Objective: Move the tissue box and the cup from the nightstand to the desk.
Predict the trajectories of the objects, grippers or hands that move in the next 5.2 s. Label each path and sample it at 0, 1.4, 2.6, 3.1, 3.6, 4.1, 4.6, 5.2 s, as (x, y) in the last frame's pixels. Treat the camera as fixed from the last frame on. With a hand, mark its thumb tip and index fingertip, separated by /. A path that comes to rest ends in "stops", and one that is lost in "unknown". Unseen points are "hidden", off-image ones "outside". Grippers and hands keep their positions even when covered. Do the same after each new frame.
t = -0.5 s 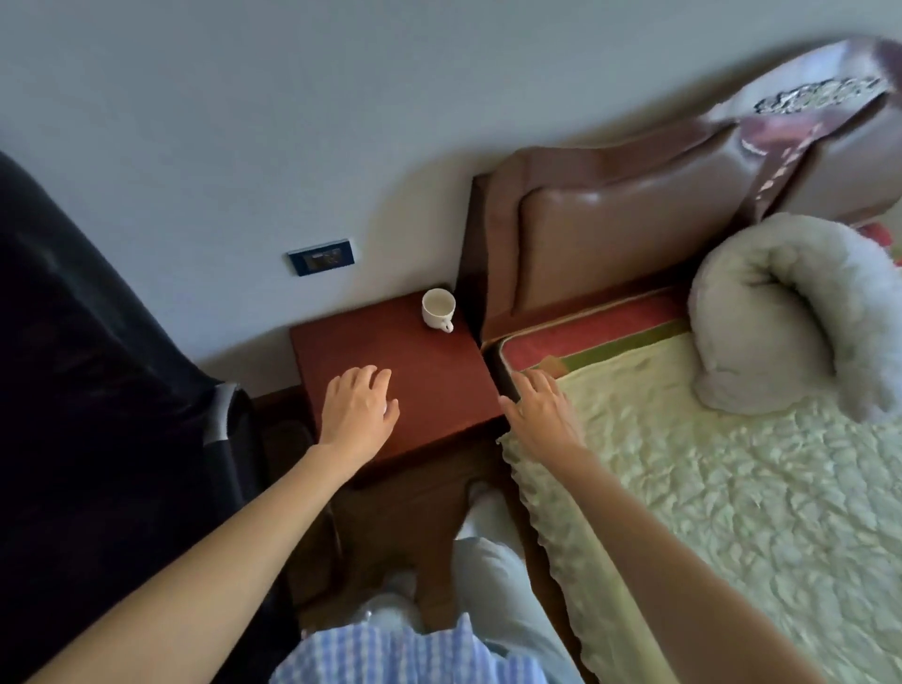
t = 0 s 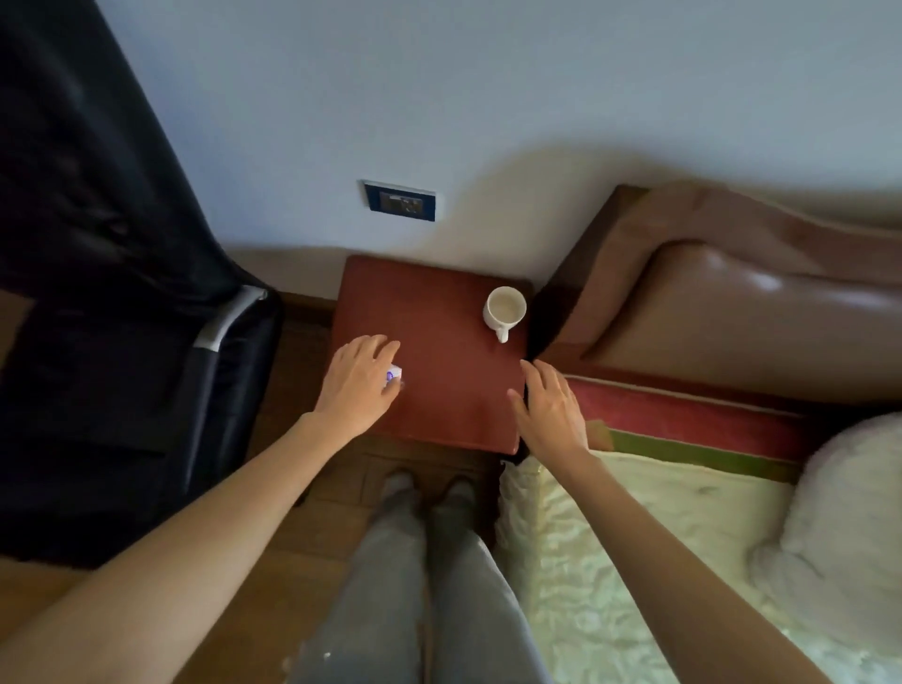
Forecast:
white ceramic cup: (505, 310) (501, 309) (446, 384) (275, 527) outside outside outside outside
small purple and white tissue pack: (390, 375) (395, 376) (284, 396) (136, 665) outside outside outside outside
left hand: (394, 379)/(393, 342) (393, 385)/(393, 361) (292, 401)/(279, 363) (147, 667)/(91, 645) outside outside outside outside
right hand: (513, 389)/(527, 362) (497, 337)/(509, 337) (463, 368)/(466, 362) (279, 496)/(285, 482) outside outside outside outside

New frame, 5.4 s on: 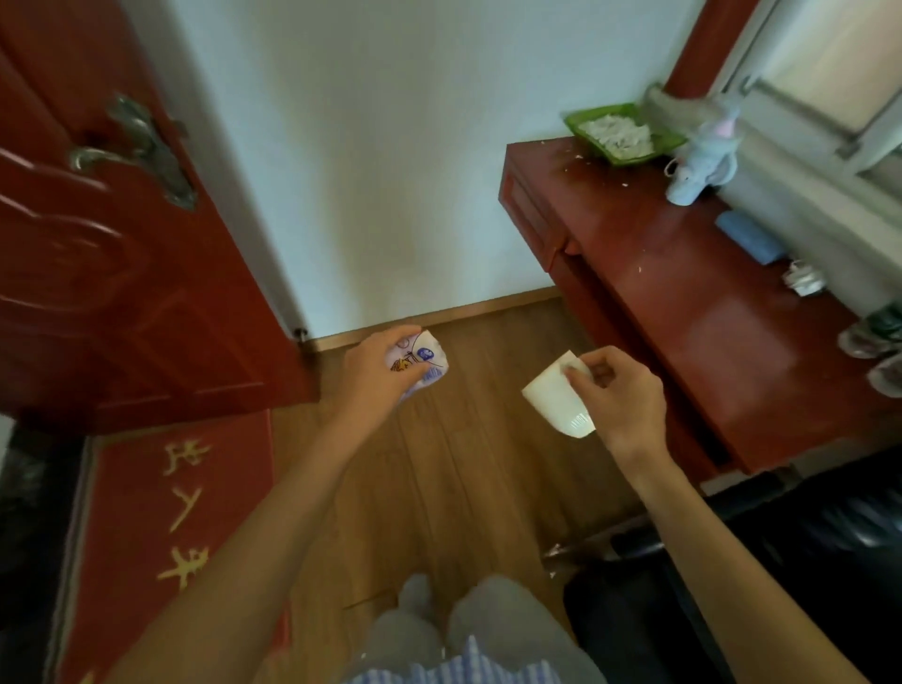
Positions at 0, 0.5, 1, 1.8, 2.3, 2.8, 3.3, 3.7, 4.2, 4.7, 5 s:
white ceramic cup: (561, 395) (557, 278) (606, 199) (655, 181) (675, 198) (687, 202) (690, 195) (694, 193) (691, 200) (688, 208) (696, 201)
small purple and white tissue pack: (419, 361) (468, 243) (539, 181) (611, 183) (635, 199) stops
left hand: (429, 367)/(419, 330) (477, 242)/(472, 221) (543, 180)/(545, 165) (613, 177)/(623, 172) (640, 193)/(644, 187) (639, 200)/(635, 191) (589, 218)/(597, 203) stops
right hand: (567, 368)/(576, 362) (565, 259)/(573, 260) (617, 190)/(622, 188) (669, 179)/(671, 177) (685, 200)/(689, 199) (698, 204)/(700, 202) (705, 194)/(708, 195) (710, 193)/(712, 196) (674, 212)/(680, 212) (662, 217)/(667, 222) (671, 209)/(673, 216)

